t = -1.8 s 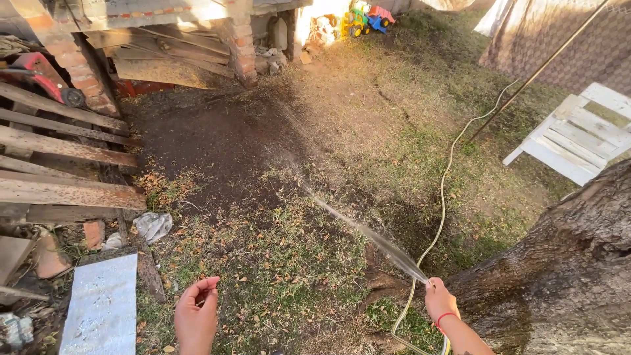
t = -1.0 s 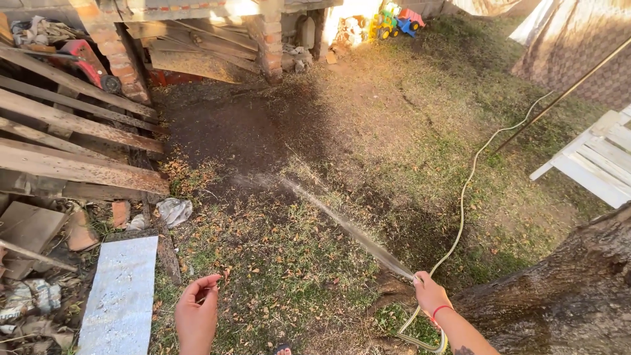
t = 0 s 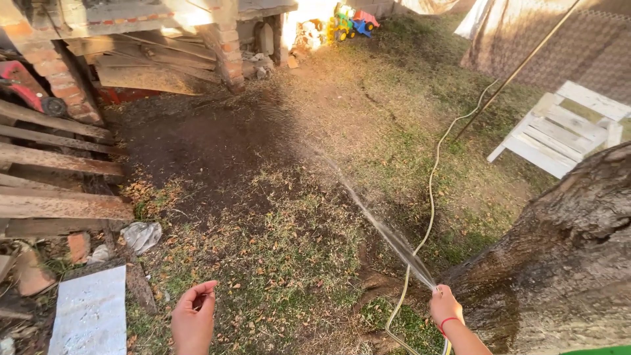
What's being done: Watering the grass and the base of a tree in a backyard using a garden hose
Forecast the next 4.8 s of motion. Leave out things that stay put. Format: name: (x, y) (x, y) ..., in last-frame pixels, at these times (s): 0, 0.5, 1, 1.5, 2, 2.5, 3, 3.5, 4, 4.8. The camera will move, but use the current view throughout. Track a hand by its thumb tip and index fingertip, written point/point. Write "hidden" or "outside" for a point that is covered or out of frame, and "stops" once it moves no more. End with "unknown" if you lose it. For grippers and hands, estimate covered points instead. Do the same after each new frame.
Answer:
yellow and white striped garden hose: (403, 294) (405, 305) (405, 320) (406, 322) (404, 330) (399, 332) (400, 328) (407, 328) (406, 319) (409, 307)
left hand: (211, 295)/(215, 284) (228, 288)/(233, 277) (246, 281)/(250, 271) (251, 278)/(255, 267) (261, 273)/(266, 263) (269, 270)/(274, 260) (273, 269)/(278, 258) (270, 270)/(275, 258) (257, 275)/(262, 265) (243, 283)/(248, 271)
right hand: (439, 289)/(436, 288) (451, 317)/(449, 316) (463, 346)/(460, 340) outside outside outside outside outside (464, 351)/(459, 349) (457, 322)/(452, 319)

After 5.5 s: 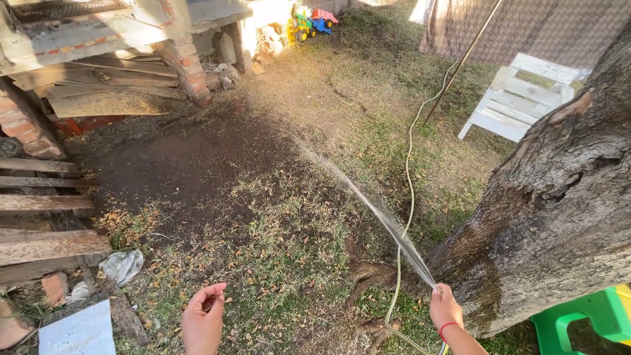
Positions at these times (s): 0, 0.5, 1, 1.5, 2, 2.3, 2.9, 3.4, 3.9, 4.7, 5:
yellow and white striped garden hose: (397, 288) (397, 291) (395, 291) (393, 286) (392, 280) (390, 278) (383, 271) (375, 271) (371, 264) (385, 229) (389, 216)
left hand: (220, 299)/(225, 287) (220, 300)/(223, 288) (218, 301)/(221, 288) (218, 298)/(222, 285) (215, 297)/(219, 285) (213, 295)/(218, 284) (206, 284)/(210, 274) (191, 277)/(196, 267) (180, 275)/(186, 265) (238, 210)/(243, 203) (237, 210)/(240, 203)
right hand: (438, 290)/(435, 288) (436, 294)/(431, 296) (429, 289)/(424, 288) (430, 277)/(425, 276) (435, 271)/(433, 268) (437, 274)/(435, 273) (424, 258)/(424, 256) (414, 238)/(415, 237) (409, 212)/(410, 213) (433, 192)/(431, 193) (430, 182)/(426, 185)

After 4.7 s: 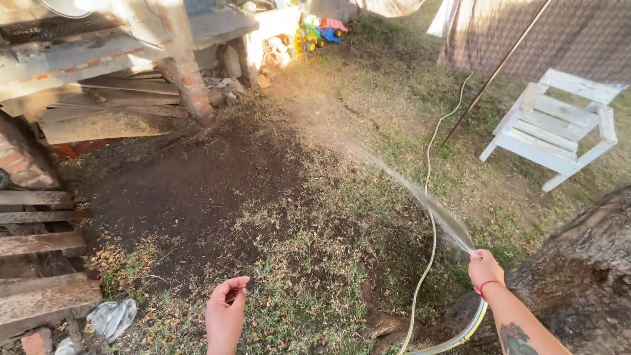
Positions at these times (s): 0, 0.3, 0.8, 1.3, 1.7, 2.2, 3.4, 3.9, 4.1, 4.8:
yellow and white striped garden hose: (416, 296) (420, 280) (418, 256) (400, 243) (378, 268) (379, 293) (381, 325) (380, 269) (342, 193) (342, 200)
left hand: (242, 291)/(248, 279) (241, 286)/(245, 275) (227, 253)/(233, 245) (199, 217)/(205, 212) (208, 212)/(215, 207) (228, 216)/(236, 211) (282, 216)/(290, 213) (322, 219)/(333, 212) (350, 220)/(350, 216) (256, 179)/(241, 175)
right hand: (476, 256)/(472, 254) (471, 243)/(466, 243) (444, 212)/(442, 212) (411, 203)/(410, 203) (417, 226)/(418, 227) (435, 255)/(433, 255) (482, 336)/(487, 335) (394, 214)/(396, 209) (327, 126)/(326, 128) (488, 182)/(489, 178)

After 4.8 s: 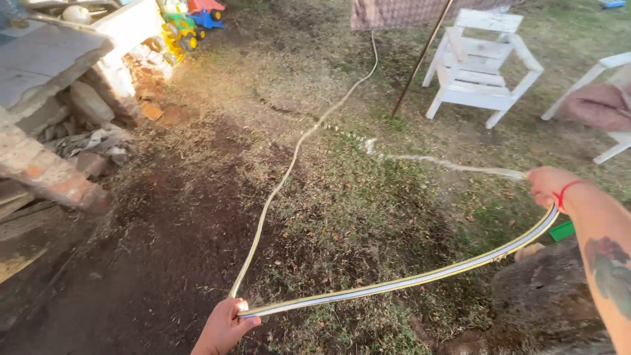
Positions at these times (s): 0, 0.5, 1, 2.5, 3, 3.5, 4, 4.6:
yellow and white striped garden hose: (394, 285) (412, 280) (429, 242) (432, 203) (409, 182) (371, 158) (359, 150) (370, 151)
left hand: (264, 313)/(237, 318) (291, 313)/(280, 329) (329, 290)/(316, 309) (337, 256)/(331, 283) (315, 238)/(308, 263) (276, 209)/(274, 232) (258, 204)/(256, 227) (273, 200)/(270, 222)
right hand: (528, 185)/(528, 180) (499, 188)/(499, 191) (491, 136)/(482, 139) (490, 96)/(486, 102) (474, 74)/(471, 79) (442, 54)/(439, 59) (431, 54)/(430, 58) (447, 58)/(444, 63)

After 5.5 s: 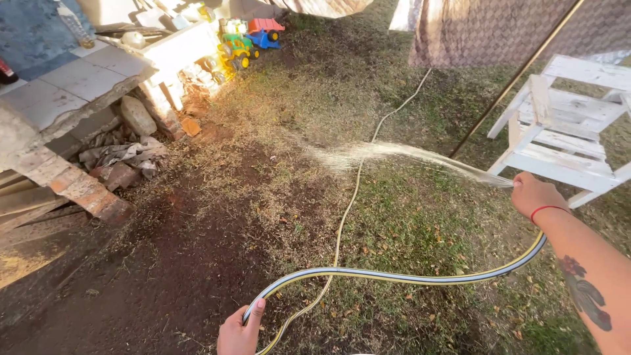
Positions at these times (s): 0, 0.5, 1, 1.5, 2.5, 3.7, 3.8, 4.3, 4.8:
yellow and white striped garden hose: (394, 277) (390, 278) (397, 292) (394, 297) (374, 286) (387, 289) (388, 289) (394, 292) (402, 298)
right hand: (521, 182)/(516, 185) (518, 212)/(515, 211) (543, 267)/(535, 269) (530, 277)/(522, 282) (489, 234)/(483, 234) (515, 261)/(514, 259) (523, 263)/(520, 262) (548, 282)/(550, 279) (565, 303)/(563, 302)

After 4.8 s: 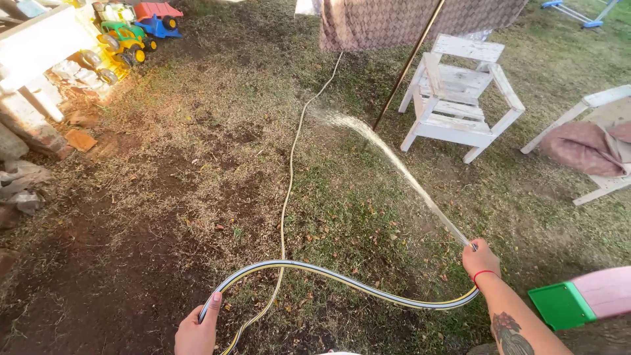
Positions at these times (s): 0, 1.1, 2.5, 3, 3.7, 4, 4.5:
yellow and white striped garden hose: (345, 280) (354, 282) (352, 291) (347, 286) (343, 285) (343, 285) (340, 277)
left hand: (217, 290)/(211, 326) (233, 283)/(227, 316) (231, 290)/(223, 322) (222, 293)/(213, 326) (210, 299)/(208, 333) (207, 301)/(203, 335) (208, 301)/(210, 332)
right hand: (471, 247)/(469, 246) (495, 277)/(496, 274) (475, 275)/(470, 277) (462, 257)/(456, 259) (447, 234)/(443, 235) (440, 231)/(436, 229) (453, 228)/(450, 229)

